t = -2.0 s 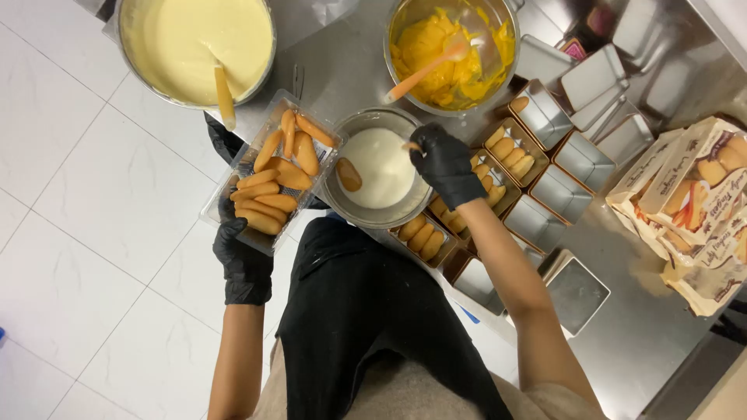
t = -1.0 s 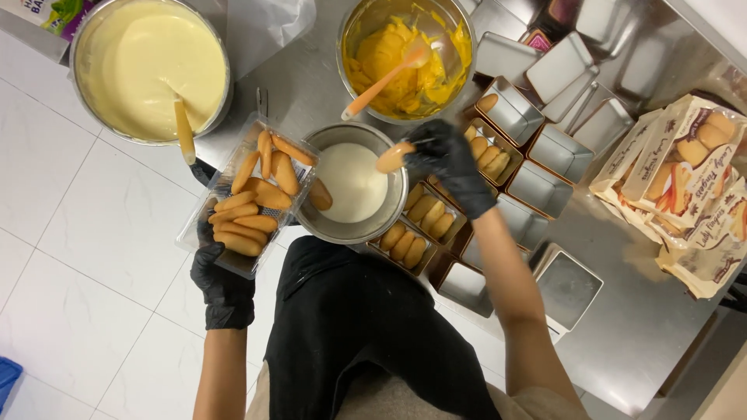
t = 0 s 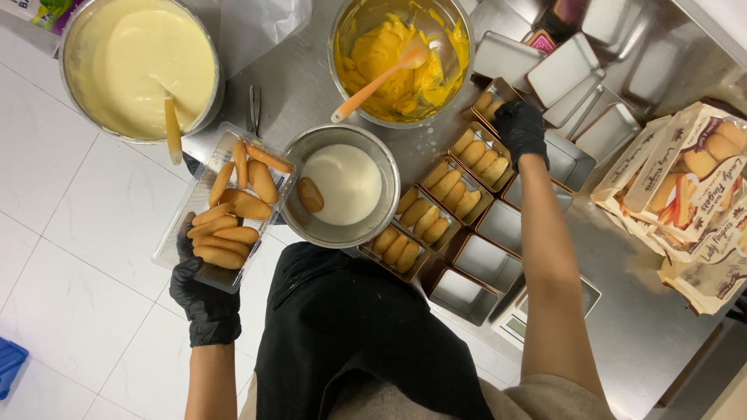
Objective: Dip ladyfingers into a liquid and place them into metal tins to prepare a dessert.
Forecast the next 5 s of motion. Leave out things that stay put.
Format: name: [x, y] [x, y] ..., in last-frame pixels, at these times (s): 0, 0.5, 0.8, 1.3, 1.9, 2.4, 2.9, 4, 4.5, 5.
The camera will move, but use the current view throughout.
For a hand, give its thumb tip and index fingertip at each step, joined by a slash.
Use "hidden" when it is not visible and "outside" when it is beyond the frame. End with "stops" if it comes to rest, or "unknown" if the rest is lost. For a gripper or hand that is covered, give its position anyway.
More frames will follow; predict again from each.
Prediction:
clear plastic tray of ladyfingers: [229, 207] [221, 209] [226, 207] [221, 214] [224, 213] [225, 209] [231, 203] [239, 201] [237, 204] [248, 208]
ladyfinger biscuit: [310, 194] [310, 194] [313, 191] [318, 186] [323, 181] [317, 188] hidden [376, 167] [438, 142] [503, 128]
left hand: [193, 258]/[192, 213] [188, 266]/[186, 219] [194, 266]/[189, 223] [189, 269]/[187, 225] [189, 269]/[187, 224] [189, 268]/[186, 222] [192, 257]/[194, 210] [204, 255]/[201, 217] [200, 255]/[201, 208] [210, 255]/[213, 208]
right hand: [497, 117]/[500, 114] [477, 112]/[475, 96] [314, 217]/[306, 193] [329, 200]/[319, 179] [333, 181]/[332, 165] [325, 187]/[321, 166] [375, 163]/[354, 143] [376, 172]/[373, 148] [463, 131]/[465, 112] [514, 118]/[517, 109]

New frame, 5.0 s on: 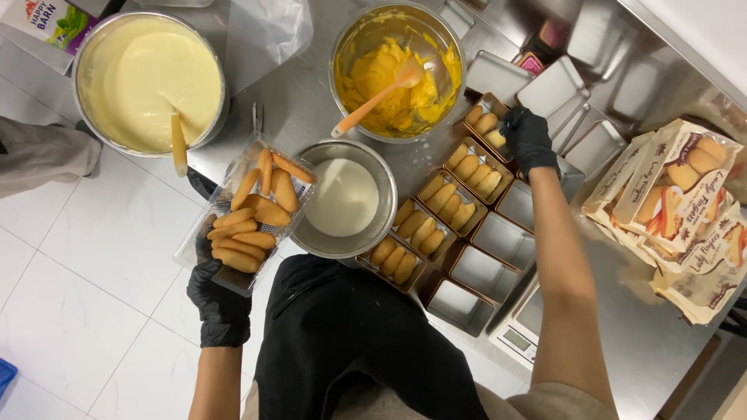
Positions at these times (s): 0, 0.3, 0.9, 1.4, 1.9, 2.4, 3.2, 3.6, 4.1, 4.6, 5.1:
clear plastic tray of ladyfingers: [249, 216] [244, 216] [241, 218] [279, 220] [289, 216] [246, 206] [249, 217] [237, 215] [229, 213] stops
ladyfinger biscuit: [496, 136] [498, 130] [496, 127] [481, 128] stops
ladyfinger biscuit: hidden hidden hidden hidden [297, 205] [363, 162] hidden hidden [324, 183] [325, 188] [326, 193]
small bunch of ladyfingers: hidden hidden hidden [260, 223] [275, 214] [338, 175] [253, 219] [241, 220] [234, 219] stops
left hand: [212, 262]/[214, 216] [214, 262]/[208, 216] [212, 265]/[207, 220] [249, 263]/[249, 219] [258, 244]/[259, 209] [211, 255]/[207, 221] [212, 263]/[214, 220] [198, 266]/[202, 224] [189, 266]/[194, 221] stops
right hand: [506, 127]/[509, 118] [502, 135]/[502, 122] [500, 134]/[501, 122] [350, 204]/[343, 182] [289, 225]/[283, 193] [352, 171]/[357, 151] [338, 159]/[331, 145] [346, 189]/[334, 171] [333, 188]/[324, 173] [336, 202]/[322, 188] [353, 203]/[344, 193]

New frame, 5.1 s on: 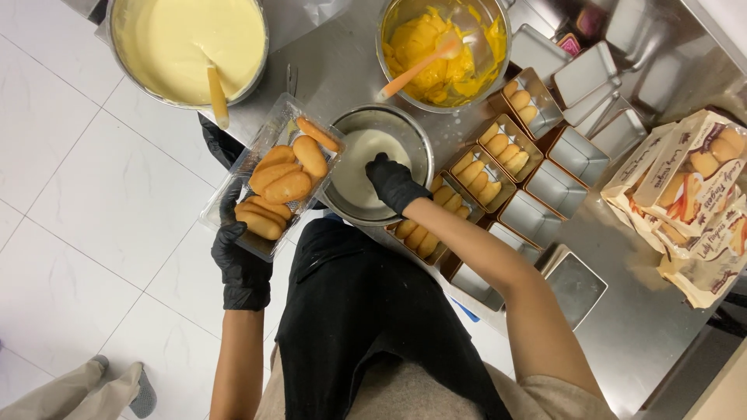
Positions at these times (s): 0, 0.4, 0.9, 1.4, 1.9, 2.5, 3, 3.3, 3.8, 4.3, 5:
ladyfinger biscuit: [363, 168] [363, 172] [387, 154] [392, 151] [398, 148] [403, 152] [432, 144] [562, 116] [543, 136] hidden hidden
right hand: [383, 182]/[375, 171] [363, 176]/[356, 159] [392, 161]/[391, 143] [410, 155]/[403, 153] [401, 153]/[398, 136] [402, 161]/[399, 146] [446, 150]/[447, 129] [571, 120]/[576, 105] [552, 133]/[553, 128] [543, 131]/[539, 127] [535, 128]/[540, 118]

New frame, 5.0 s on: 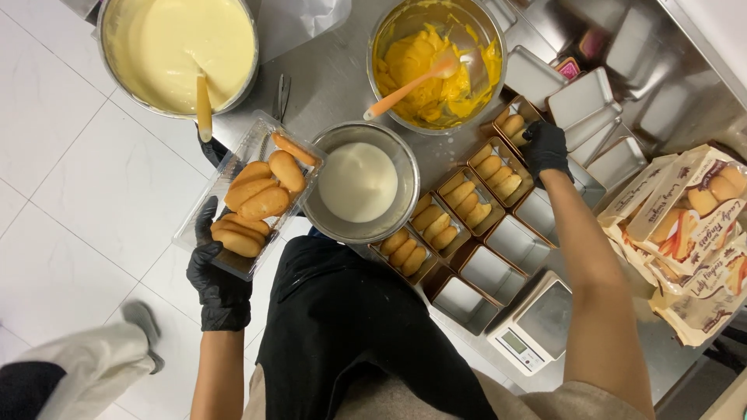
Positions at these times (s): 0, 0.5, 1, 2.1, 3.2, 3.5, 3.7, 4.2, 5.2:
ladyfinger biscuit: hidden hidden hidden hidden [481, 145] [383, 178] [360, 172] [367, 171] hidden
right hand: [523, 142]/[527, 132] [520, 145]/[526, 137] [531, 141]/[526, 136] [530, 148]/[524, 134] [491, 154]/[481, 137] [390, 191]/[389, 167] [374, 181]/[366, 168] [400, 177]/[397, 165] [380, 182]/[372, 163]

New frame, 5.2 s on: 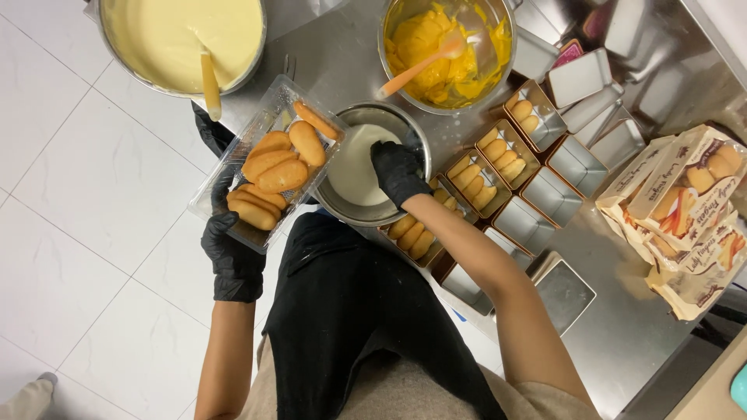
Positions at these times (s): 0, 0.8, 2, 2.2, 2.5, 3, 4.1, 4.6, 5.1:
ladyfinger biscuit: hidden [385, 159] [375, 153] [377, 150] [375, 147] [372, 143] [382, 155] [391, 153] [382, 153]
right hand: [389, 166]/[381, 146] [394, 165]/[392, 143] [403, 151]/[392, 139] [400, 157]/[393, 144] [392, 165]/[388, 147] [387, 162]/[383, 146] [390, 157]/[384, 145] [403, 160]/[393, 144] [388, 158]/[389, 140]

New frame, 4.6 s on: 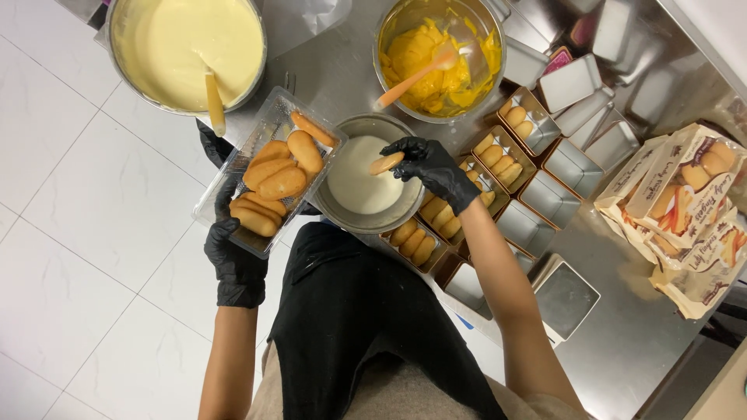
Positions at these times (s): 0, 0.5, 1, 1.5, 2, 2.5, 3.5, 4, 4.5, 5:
clear plastic tray of ladyfingers: [271, 171] [268, 171] [269, 170] [268, 171] [263, 175] [258, 177] [257, 180] [249, 187] [272, 192] [323, 206]
ladyfinger biscuit: [386, 163] [377, 163] [390, 166] [408, 158] [540, 138] [544, 142] hidden hidden hidden [514, 152]
small bunch of ladyfingers: [277, 178] [274, 178] [274, 177] [274, 179] [270, 183] [266, 183] [265, 186] [258, 192] [281, 194] hidden
left hand: [233, 223]/[233, 181] [231, 224]/[232, 180] [229, 220]/[233, 176] [233, 219]/[232, 177] [225, 227]/[227, 183] [220, 228]/[220, 187] [224, 234]/[221, 189] [214, 240]/[214, 197] [242, 241]/[233, 197] [296, 226]/[289, 188]
right hand: [399, 169]/[388, 154] [384, 167]/[384, 151] [389, 175]/[389, 167] [418, 163]/[417, 144] [544, 133]/[546, 121] [551, 134]/[549, 124] [533, 139]/[536, 135] [532, 138]/[534, 130] [530, 135]/[533, 135] [325, 214]/[323, 172]

